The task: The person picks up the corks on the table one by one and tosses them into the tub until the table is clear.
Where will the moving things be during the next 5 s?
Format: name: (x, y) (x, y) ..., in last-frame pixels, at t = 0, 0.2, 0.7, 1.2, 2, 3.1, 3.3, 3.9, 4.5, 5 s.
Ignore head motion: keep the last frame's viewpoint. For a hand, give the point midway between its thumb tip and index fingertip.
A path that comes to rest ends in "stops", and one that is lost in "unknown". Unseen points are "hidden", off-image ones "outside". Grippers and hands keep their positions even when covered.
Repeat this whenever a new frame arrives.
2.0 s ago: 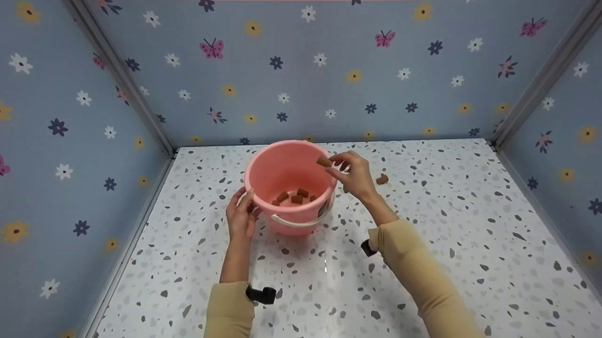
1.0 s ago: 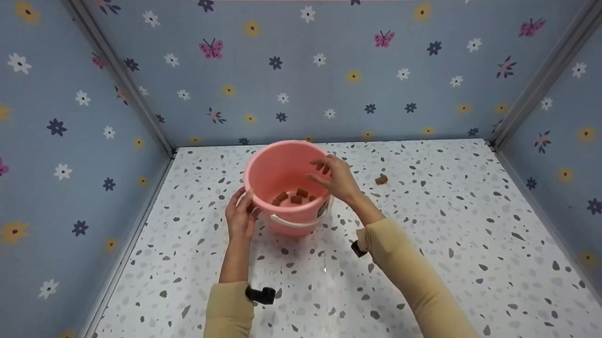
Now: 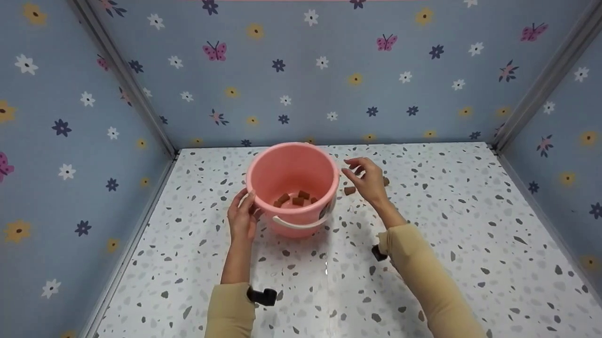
brown cork: (350, 191) (350, 191) (350, 191) (350, 191) (350, 191) (349, 190) (350, 190) (353, 189) (354, 183) (351, 178)
right hand: (337, 162) (341, 163) (343, 171) (345, 180) (346, 184) (342, 188) (342, 189) (345, 189) (350, 182) (347, 177)

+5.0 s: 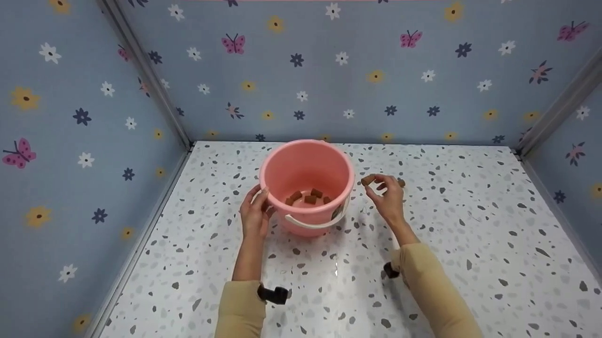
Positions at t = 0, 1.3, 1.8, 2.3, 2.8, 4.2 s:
brown cork: (368, 179) (326, 175) (320, 201) stops
right hand: (362, 178) (321, 173) (312, 171) (325, 168) (342, 167) (378, 175)

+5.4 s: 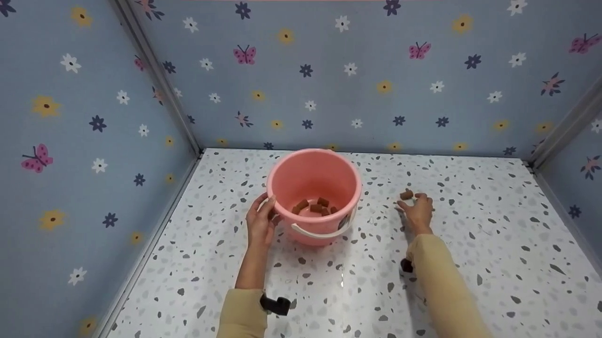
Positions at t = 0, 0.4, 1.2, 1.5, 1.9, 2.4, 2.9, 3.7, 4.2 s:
brown cork: (406, 195) (406, 195) (404, 194) (404, 194) (405, 197) (408, 202) (407, 202) (390, 202) (377, 196)
right hand: (401, 194) (397, 193) (396, 194) (395, 194) (397, 197) (400, 201) (398, 201) (381, 201) (367, 195)

